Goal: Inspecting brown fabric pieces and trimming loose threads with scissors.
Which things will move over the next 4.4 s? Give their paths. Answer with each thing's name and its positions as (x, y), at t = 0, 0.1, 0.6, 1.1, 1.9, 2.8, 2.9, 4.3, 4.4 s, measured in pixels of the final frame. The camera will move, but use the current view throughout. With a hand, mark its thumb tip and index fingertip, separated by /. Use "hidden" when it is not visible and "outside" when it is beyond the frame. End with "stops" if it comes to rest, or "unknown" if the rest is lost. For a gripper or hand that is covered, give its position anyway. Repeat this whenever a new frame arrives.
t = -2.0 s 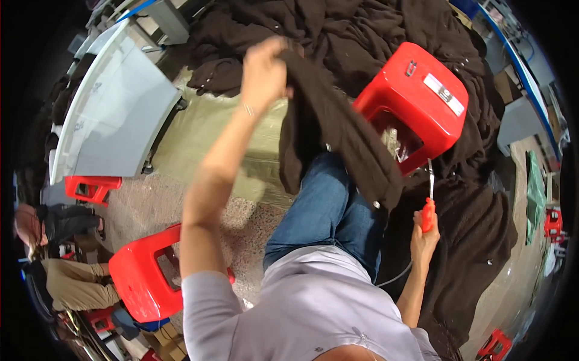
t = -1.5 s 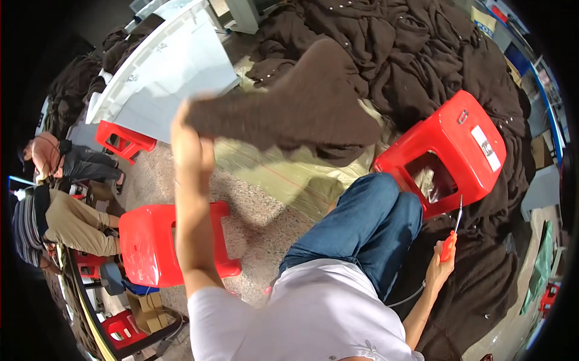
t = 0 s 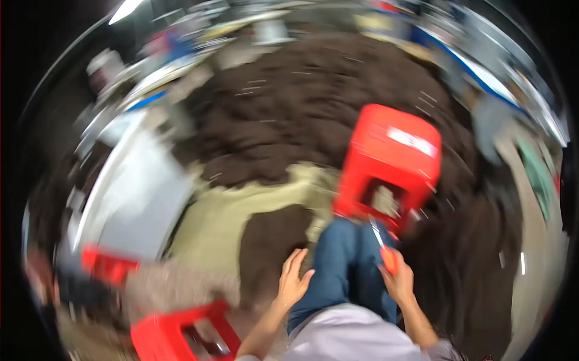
orange air blow gun with metal nozzle: (388, 258) (397, 257) (462, 286) (460, 278) (385, 287) (411, 278) (408, 289) (351, 261) (352, 261)
brown knit cardigan: (461, 266) (461, 266) (461, 266) (461, 266) (452, 258) (342, 226) (349, 229) (347, 238) (347, 238)
left hand: (312, 271)/(304, 251) (331, 284)/(325, 257) (335, 272)/(341, 257) (384, 277)/(390, 273) (380, 175)/(398, 179) (280, 202)/(299, 195) (293, 217)/(308, 210) (298, 282)/(297, 281) (294, 282)/(291, 279)
right hand: (381, 268)/(391, 250) (391, 268)/(406, 251) (451, 296)/(475, 286) (458, 288)/(471, 278) (384, 298)/(391, 280) (416, 275)/(418, 254) (409, 291)/(411, 273) (349, 269)/(344, 255) (349, 268)/(346, 253)

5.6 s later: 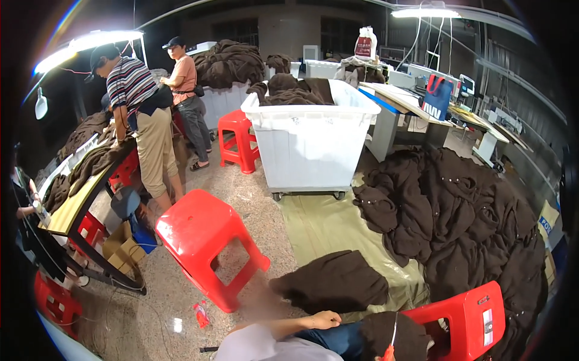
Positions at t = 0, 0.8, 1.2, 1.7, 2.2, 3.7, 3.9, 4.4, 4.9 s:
orange air blow gun with metal nozzle: (389, 352) (383, 354) (390, 344) (385, 349) (389, 347) (381, 353) (383, 357) outside (373, 358)
left hand: (338, 322)/(339, 320) (328, 275)/(321, 256) (175, 115)/(145, 118) (202, 167)/(175, 168) (208, 134)/(196, 129) (351, 318)/(349, 320) (358, 306)/(356, 321) (377, 310)/(383, 305) (366, 313)/(372, 302)
right hand: (377, 358)/(390, 351) (374, 357)/(386, 347) (380, 347)/(393, 337) (374, 351)/(387, 341) (379, 350)/(393, 340) (370, 355)/(384, 344) (373, 359)/(386, 351) outside (367, 359)/outside

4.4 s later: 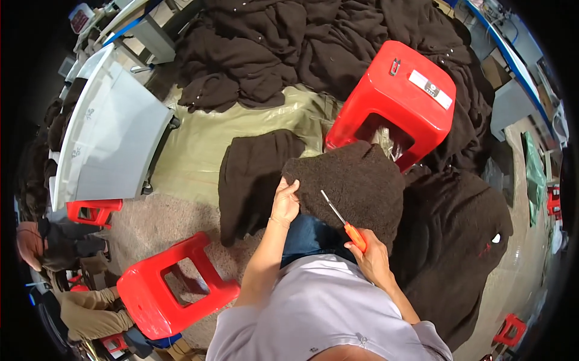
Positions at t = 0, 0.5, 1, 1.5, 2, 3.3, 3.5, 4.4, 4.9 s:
orange air blow gun with metal nozzle: (354, 235) (346, 228) (349, 216) (336, 205) (342, 206) (419, 224) (401, 217) (401, 233) (379, 218)
brown knit cardigan: (351, 191) (349, 184) (342, 175) (340, 172) (344, 175) (338, 191) (341, 190) (356, 203) (342, 198)
left hand: (295, 180)/(296, 166) (293, 188)/(287, 170) (291, 169)/(283, 147) (290, 173)/(284, 148) (287, 168)/(286, 154) (160, 169)/(166, 162) (232, 155)/(234, 157) (350, 232)/(351, 216) (268, 172)/(277, 180)
right hand: (348, 244)/(358, 230) (341, 237)/(355, 234) (339, 224)/(355, 223) (331, 213)/(346, 211) (337, 215)/(349, 213) (412, 226)/(419, 224) (391, 224)/(402, 218) (385, 246)/(398, 224) (371, 226)/(380, 206)

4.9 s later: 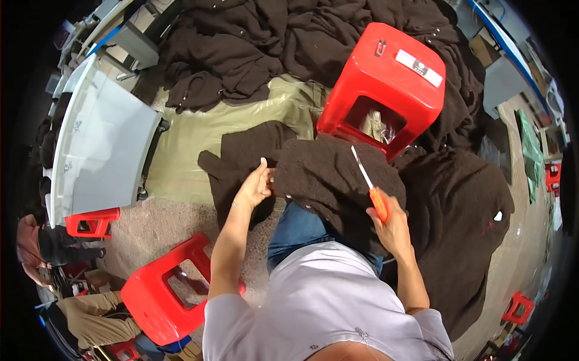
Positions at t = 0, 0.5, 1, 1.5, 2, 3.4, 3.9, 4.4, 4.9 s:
orange air blow gun with metal nozzle: (377, 202) (336, 233) (345, 233) (339, 236) (355, 260) (401, 225) (415, 210) (400, 208) (449, 242)
brown knit cardigan: (337, 185) (340, 185) (343, 184) (341, 186) (340, 189) (329, 175) (226, 106) (230, 179) (238, 173)
left hand: (259, 165)/(269, 172) (280, 186)/(282, 188) (283, 187)/(289, 191) (278, 186)/(286, 182) (295, 194)/(300, 200) (258, 88)/(255, 101) unknown
right hand: (369, 211)/(377, 190) (330, 243)/(343, 235) (339, 241)/(349, 233) (332, 245)/(345, 240) (347, 267)/(358, 261) (390, 225)/(393, 223) (407, 209)/(407, 203) (396, 211)/(402, 202) (436, 243)/(458, 243)

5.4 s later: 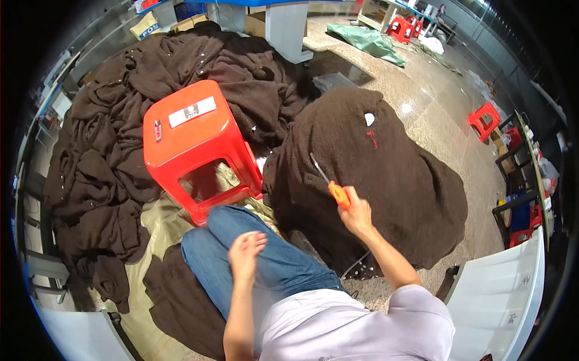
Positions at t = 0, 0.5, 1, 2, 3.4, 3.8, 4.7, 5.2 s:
orange air blow gun with metal nozzle: (338, 193) (306, 301) (257, 331) (243, 294) (261, 264) (295, 221) (302, 253) (298, 242)
brown knit cardigan with red thread: (371, 176) (349, 189) (223, 265) (218, 260) (224, 263) (226, 263) (237, 255) (228, 255)
left hand: (250, 235)/(256, 233) (237, 161)/(260, 151) (174, 281)/(163, 268) (203, 293)/(184, 278) (193, 298)/(202, 286) (214, 288)/(212, 289) (225, 300)/(221, 295) (223, 271)/(199, 265)
right hand: (343, 204)/(343, 192) (306, 311)/(290, 299) (269, 338)/(251, 325) (247, 301)/(249, 288) (260, 279)/(264, 268) (288, 232)/(286, 225) (311, 263)/(294, 242) (309, 260)/(288, 249)

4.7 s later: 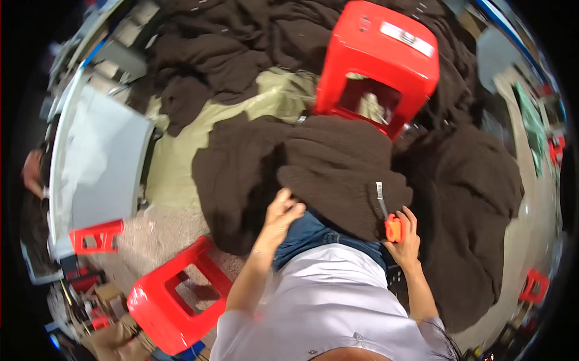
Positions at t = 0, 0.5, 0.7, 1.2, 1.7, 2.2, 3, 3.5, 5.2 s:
orange air blow gun with metal nozzle: (393, 227) (411, 218) (444, 237) (409, 170) (341, 208) (348, 207) (360, 220) (361, 234) (416, 195)
brown knit cardigan with red thread: (344, 176) (341, 172) (343, 196) (349, 167) (352, 160) (345, 157) (346, 164) (347, 168) (227, 102)
left hand: (305, 202)/(302, 195) (334, 180)/(317, 154) (307, 194)/(298, 153) (280, 149)/(286, 153) (287, 150)/(286, 150) (292, 157)/(294, 155) (293, 169)/(303, 175) (304, 180)/(312, 179) unknown
right hand: (388, 240)/(399, 214) (403, 239)/(399, 215) (421, 258)/(422, 235) (400, 183)/(411, 160) (333, 220)/(346, 210) (339, 216)/(353, 207) (351, 228)/(362, 220) (355, 241)/(367, 236) (413, 198)/(416, 186)

